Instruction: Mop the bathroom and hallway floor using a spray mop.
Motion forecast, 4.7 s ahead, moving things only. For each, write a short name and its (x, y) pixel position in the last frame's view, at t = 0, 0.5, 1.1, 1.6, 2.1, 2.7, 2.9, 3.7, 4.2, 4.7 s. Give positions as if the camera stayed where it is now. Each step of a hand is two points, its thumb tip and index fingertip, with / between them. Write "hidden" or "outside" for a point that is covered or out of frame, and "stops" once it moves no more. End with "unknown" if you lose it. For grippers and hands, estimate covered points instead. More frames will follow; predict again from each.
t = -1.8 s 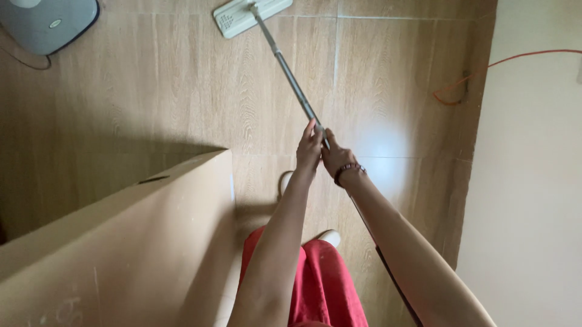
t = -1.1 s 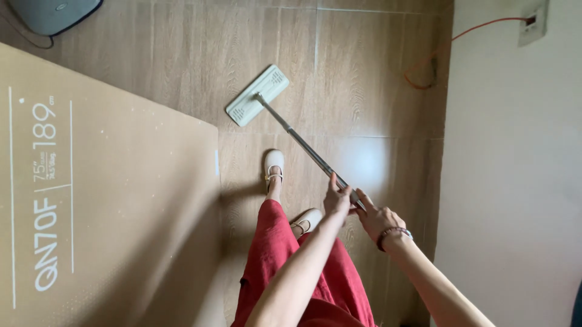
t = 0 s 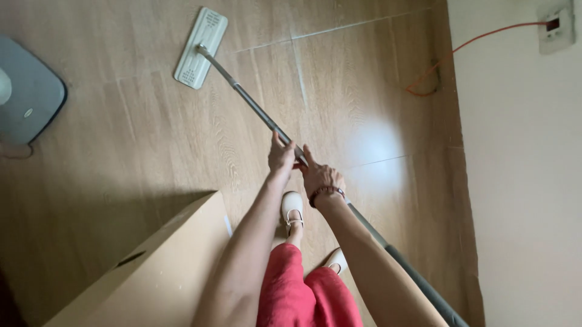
flat mop with metal pole: (236, 85) (278, 101) (385, 195) (390, 124) (399, 33) (460, 72) (501, 115) (468, 218) (415, 219) (412, 195)
left hand: (293, 141)/(272, 130) (325, 173)/(307, 158) (420, 281)/(400, 257) (413, 211)/(397, 195) (450, 174)/(440, 131) (529, 238)/(521, 238) (580, 284)/(572, 287) outside outside (445, 301)/(441, 295)
right hand: (301, 167)/(305, 144) (332, 203)/(341, 186) (422, 321)/(431, 306) (411, 230)/(416, 224) (396, 117)/(402, 135) (431, 135)/(421, 136) (463, 163)/(453, 160) (424, 237)/(420, 237) (376, 275)/(382, 267) (415, 221)/(426, 210)

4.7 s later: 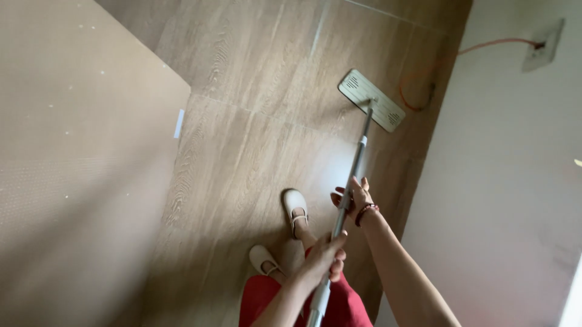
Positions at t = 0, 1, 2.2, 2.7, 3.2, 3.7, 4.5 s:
flat mop with metal pole: (363, 141) (230, 176) (209, 100) (210, 177) (210, 215) (219, 139) (232, 233)
left hand: (346, 235)/(344, 236) (236, 306)/(234, 285) (231, 208)/(228, 194) (220, 306)/(219, 286) outside (229, 242)/(227, 225) outside
right hand: (354, 177)/(367, 180) (237, 225)/(250, 206) (231, 150)/(240, 131) (226, 224)/(238, 203) (215, 272)/(227, 251) (237, 175)/(244, 163) (224, 275)/(240, 257)

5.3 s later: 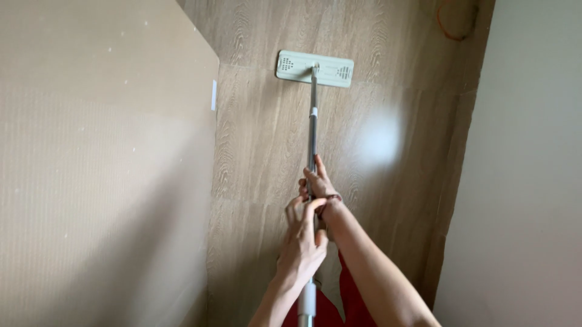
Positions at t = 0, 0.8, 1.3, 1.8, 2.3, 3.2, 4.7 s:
flat mop with metal pole: (314, 112) (335, 121) (333, 193) (348, 90) (353, 84) (354, 212) (396, 226)
left hand: (325, 230)/(317, 199) (333, 278)/(362, 239) outside/(321, 298) (346, 219)/(350, 160) (351, 217)/(356, 159) outside/(345, 318) outside
right hand: (306, 170)/(319, 157) (320, 172)/(330, 160) (311, 234)/(324, 220) (329, 142)/(339, 133) (332, 138)/(343, 130) (323, 242)/(336, 229) (360, 233)/(370, 226)

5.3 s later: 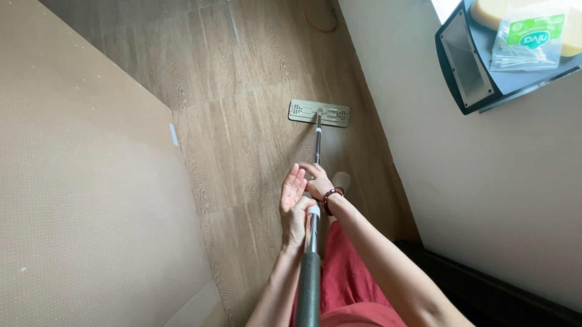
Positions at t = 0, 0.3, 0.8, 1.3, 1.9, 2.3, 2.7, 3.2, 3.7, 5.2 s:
flat mop with metal pole: (318, 131) (320, 131) (326, 83) (323, 43) (319, 78) (324, 113) (328, 56) (310, 9) (304, 57) (250, 64)
left hand: (309, 204)/(298, 168) (316, 210)/(299, 174) (327, 168)/(312, 140) (322, 127)/(308, 100) (328, 174)/(319, 141) (336, 219)/(331, 182) (341, 137)/(338, 109) (320, 77)/(314, 55) (320, 144)/(307, 123) (279, 125)/(261, 107)
right hand: (306, 182)/(302, 162) (307, 185)/(313, 163) (313, 148)/(319, 130) (313, 98)/(313, 91) (316, 127)/(308, 129) (319, 167)/(316, 159) (322, 108)/(318, 103) (306, 56)/(302, 53) (304, 109)/(298, 105) (263, 106)/(257, 106)

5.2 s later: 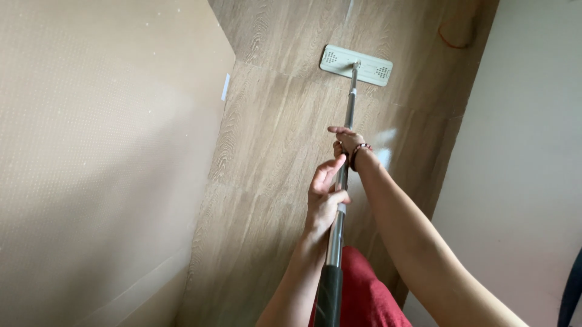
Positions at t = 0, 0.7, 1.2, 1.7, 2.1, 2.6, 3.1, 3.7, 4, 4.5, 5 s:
flat mop with metal pole: (353, 92) (266, 235) (273, 186) (293, 103) (318, 161) (328, 266) (367, 207) (390, 146) (380, 190) (347, 276) (400, 220)
left hand: (344, 195)/(337, 162) outside/(239, 326) (259, 319)/(248, 260) (292, 202)/(279, 157) (274, 274)/(274, 236) outside outside (358, 266)/(380, 250) (324, 325)/(364, 296) outside outside/(389, 313)
right hand: (335, 132)/(328, 129) (259, 255)/(251, 252) (267, 214)/(263, 203) (292, 138)/(304, 127) (308, 178)/(321, 167) (320, 244)/(324, 244) (333, 208)/(340, 204) (359, 188)/(373, 180) (341, 219)/(354, 211) (302, 291)/(318, 282) (354, 240)/(368, 229)

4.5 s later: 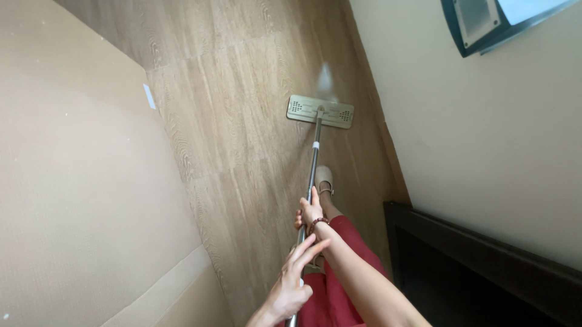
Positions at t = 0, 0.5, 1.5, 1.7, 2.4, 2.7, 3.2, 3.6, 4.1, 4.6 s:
flat mop with metal pole: (316, 145) (328, 73) (321, 154) (302, 192) (242, 99) (221, 74) (226, 160) (219, 233) (180, 184) (135, 128)
left hand: (303, 289)/(326, 244) (342, 176)/(341, 122) (341, 292)/(335, 234) outside/(315, 283) (271, 193)/(243, 151) (242, 160)/(212, 119) (258, 286)/(224, 239) outside (207, 311)/(176, 266) (168, 220)/(137, 203)
right hand: (302, 198)/(314, 187) (319, 132)/(328, 119) (316, 202)/(324, 185) (303, 234)/(310, 215) (267, 139)/(272, 129) (249, 117)/(258, 103) (258, 197)/(263, 178) (250, 264)/(256, 240) (220, 222)/(223, 202) (179, 164)/(187, 148)

